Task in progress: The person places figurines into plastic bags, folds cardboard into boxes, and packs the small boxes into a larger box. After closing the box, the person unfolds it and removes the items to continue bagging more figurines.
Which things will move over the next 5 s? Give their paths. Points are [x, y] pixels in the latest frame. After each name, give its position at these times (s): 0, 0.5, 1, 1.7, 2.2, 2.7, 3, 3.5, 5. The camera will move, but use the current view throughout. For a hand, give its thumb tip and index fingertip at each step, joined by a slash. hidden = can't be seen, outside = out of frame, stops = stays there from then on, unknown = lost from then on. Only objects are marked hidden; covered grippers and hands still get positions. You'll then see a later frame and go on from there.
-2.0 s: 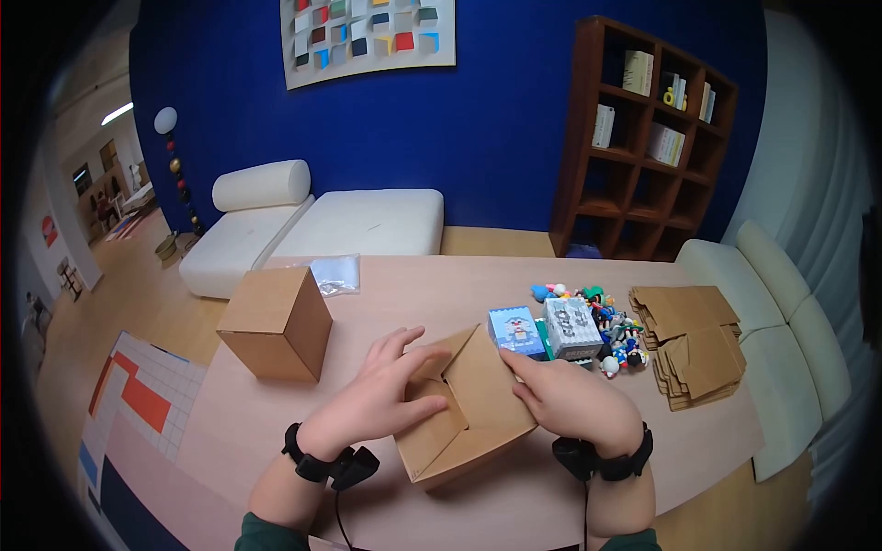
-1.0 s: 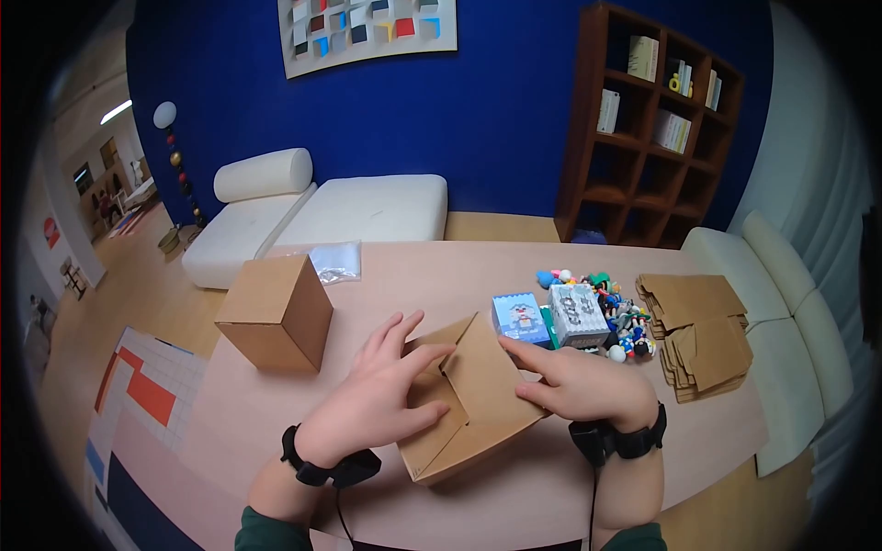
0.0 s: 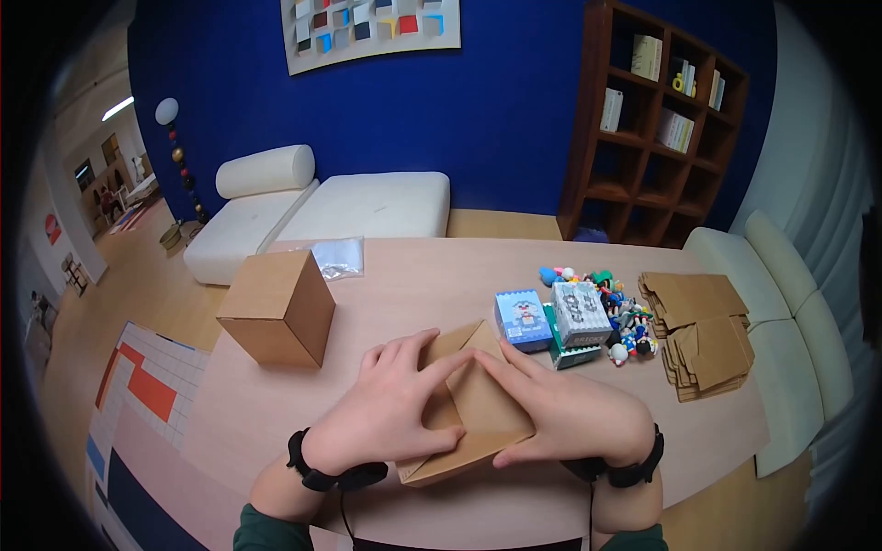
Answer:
brown cardboard box with flap lid: [466, 406] [442, 395] [410, 346] [421, 307] [410, 325] [426, 328] [431, 334] [409, 335] [413, 352]
left hand: [456, 432]/[464, 351] [398, 367]/[372, 320] [360, 327]/[336, 291] [356, 323]/[363, 279] [334, 301]/[332, 259] [393, 380]/[357, 276] [441, 408]/[436, 303] [444, 391]/[452, 303] [371, 348]/[374, 324]
right hand: [500, 466]/[489, 351] [495, 448]/[492, 334] [465, 449]/[497, 295] [445, 368]/[485, 297] [491, 379]/[494, 368] [473, 372]/[491, 325] [503, 354]/[515, 323] [461, 372]/[469, 357] [483, 340]/[471, 334]

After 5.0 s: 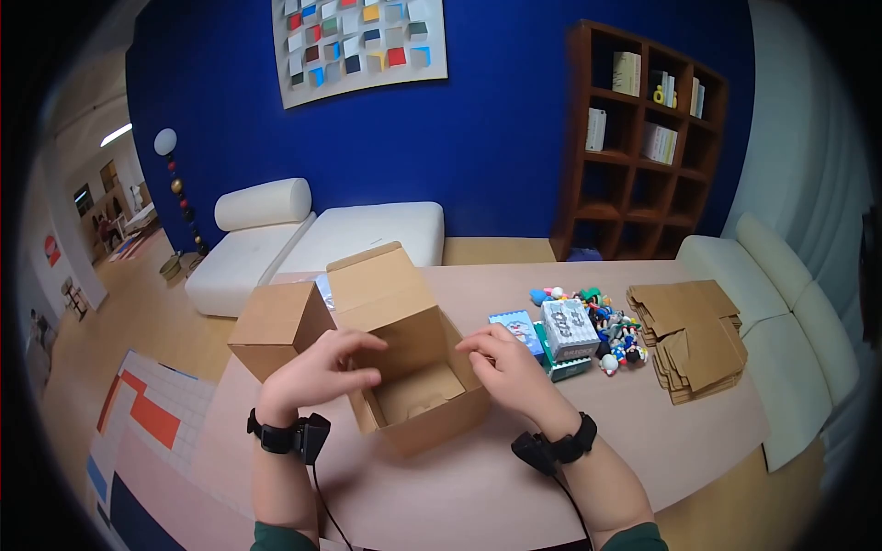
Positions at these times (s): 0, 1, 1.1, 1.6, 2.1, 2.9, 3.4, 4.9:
small silver toy box: [569, 328] [560, 327] [562, 313] [394, 369] [395, 407] stops
small green toy box: [561, 364] [561, 364] [561, 364] [561, 364] [561, 364] [552, 338] [472, 327] [451, 376]
left hand: [375, 366]/[376, 345] [523, 465]/[540, 469] [524, 466]/[542, 468] [523, 472]/[542, 471] [526, 471]/[545, 475] [524, 469]/[544, 469] [525, 463]/[545, 465] [521, 472]/[513, 488]
right hand: [475, 356]/[465, 352] [563, 345]/[579, 317] [566, 336]/[578, 307] [419, 391]/[382, 345] [377, 418]/[389, 382] [545, 364]/[566, 326] [468, 360]/[484, 296] [506, 350]/[532, 328]

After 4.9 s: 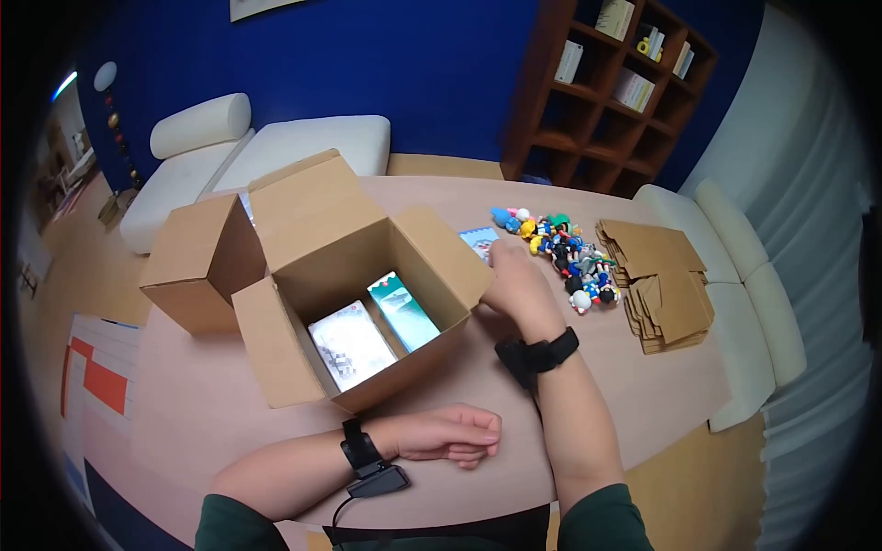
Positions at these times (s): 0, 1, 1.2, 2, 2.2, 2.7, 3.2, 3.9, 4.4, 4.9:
brown cardboard box with flap lid: [365, 306] [365, 306] [356, 301] [437, 269] [439, 272] [397, 293] [404, 292] [408, 293] [406, 291] [397, 288]
small blue toy box: [480, 244] [409, 286] stops
left hand: [496, 433]/[486, 453] [497, 441]/[494, 449] [506, 444]/[503, 455] [372, 306]/[365, 298] [300, 242]/[273, 212] [364, 260]/[321, 212] [353, 256]/[355, 239] [396, 341]/[416, 280] [411, 347]/[422, 317] [333, 266]/[315, 272]
right hand: [468, 276]/[497, 252] [395, 308]/[420, 249] [444, 280]/[469, 225] [532, 248]/[520, 219] [529, 252]/[527, 235] [452, 308]/[473, 281] [487, 299]/[473, 285] [498, 312]/[512, 272] [483, 313]/[493, 292] [503, 237]/[530, 212]

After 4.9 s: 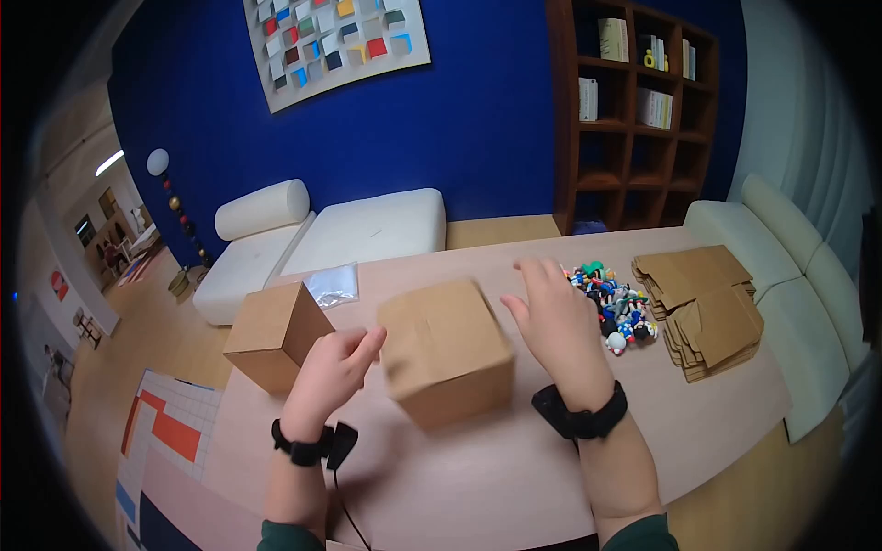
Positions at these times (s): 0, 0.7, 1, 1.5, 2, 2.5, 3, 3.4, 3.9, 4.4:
brown cardboard box with flap lid: [445, 351] [431, 305] [417, 296] [419, 295] [420, 312] [413, 309] [392, 309] stops
left hand: [377, 338]/[366, 343] [385, 320]/[386, 291] [372, 332]/[375, 324] [362, 338]/[377, 339] [378, 344]/[396, 357] [413, 357]/[372, 319] [355, 351]/[362, 343] [329, 342]/[319, 332] [483, 405]/[493, 404] [470, 414]/[447, 420]
right hand: [506, 302]/[528, 277] [466, 311]/[479, 277] [482, 292]/[464, 302] [489, 306]/[473, 312] [478, 315]/[478, 337] [442, 367]/[466, 297] [467, 326]/[460, 320] [472, 323]/[478, 307] [480, 330]/[478, 313] [433, 350]/[423, 341]

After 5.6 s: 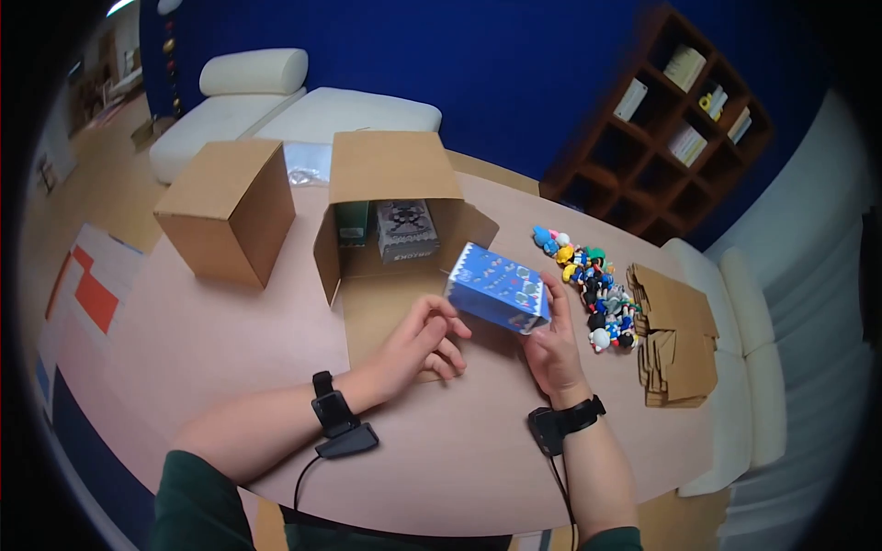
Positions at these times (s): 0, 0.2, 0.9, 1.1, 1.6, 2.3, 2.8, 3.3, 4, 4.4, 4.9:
small blue toy box: [498, 288] [482, 289] [454, 286] [456, 289] [465, 310] [444, 284] [441, 306] [456, 317] [437, 286] [445, 289] [306, 152]
brown figurine in clear bag: hidden hidden hidden hidden hidden [562, 285] [547, 302] stops
left hand: [445, 317]/[454, 327] [424, 296]/[437, 309] [428, 303]/[442, 289] [438, 310]/[442, 284] [452, 329]/[450, 287] [435, 309]/[430, 285] [435, 321]/[411, 272] [442, 323]/[432, 292] [421, 293]/[408, 273] [433, 307]/[418, 277] [294, 177]/[279, 121]
right hand: [536, 331]/[543, 272] [517, 338]/[531, 277] [522, 312]/[521, 289] [514, 310]/[502, 294] [498, 329]/[483, 312] [563, 305]/[567, 292] [512, 320]/[485, 311] [505, 359]/[462, 342] [571, 296]/[556, 290] [536, 306]/[520, 309] [512, 318]/[500, 322]

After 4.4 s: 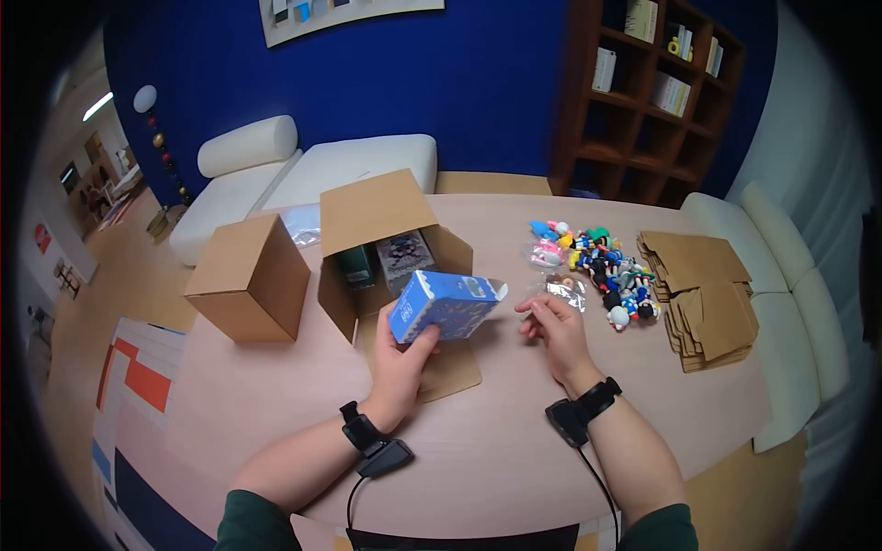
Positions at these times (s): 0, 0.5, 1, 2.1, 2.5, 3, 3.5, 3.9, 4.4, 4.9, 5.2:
brown cardboard box with flap lid: [383, 248] [383, 248] [383, 248] [420, 241] [422, 262] stops
small blue toy box: [444, 306] [289, 222] [324, 252] [338, 277] stops
small silver toy box: [405, 258] [405, 258] [405, 258] [447, 254] [453, 275] [461, 300] [462, 371] [451, 376] [464, 383] [449, 347] [449, 348]
left hand: [431, 324]/[416, 301] [285, 244]/[256, 206] [341, 271]/[323, 263] [466, 315]/[465, 270] [460, 316]/[460, 290] [470, 326]/[464, 290] [474, 415]/[467, 328] [455, 377]/[412, 345] [453, 416]/[469, 349] [449, 378]/[436, 310] [451, 386]/[438, 313]
right hand: [536, 301]/[522, 308] [515, 318]/[506, 324] [507, 325]/[500, 330] [508, 323]/[501, 329] [494, 353]/[499, 298] [494, 326]/[491, 310] [499, 320]/[490, 304] [499, 320]/[497, 296] [545, 307]/[558, 289] [494, 346]/[498, 343] [485, 349]/[485, 348]

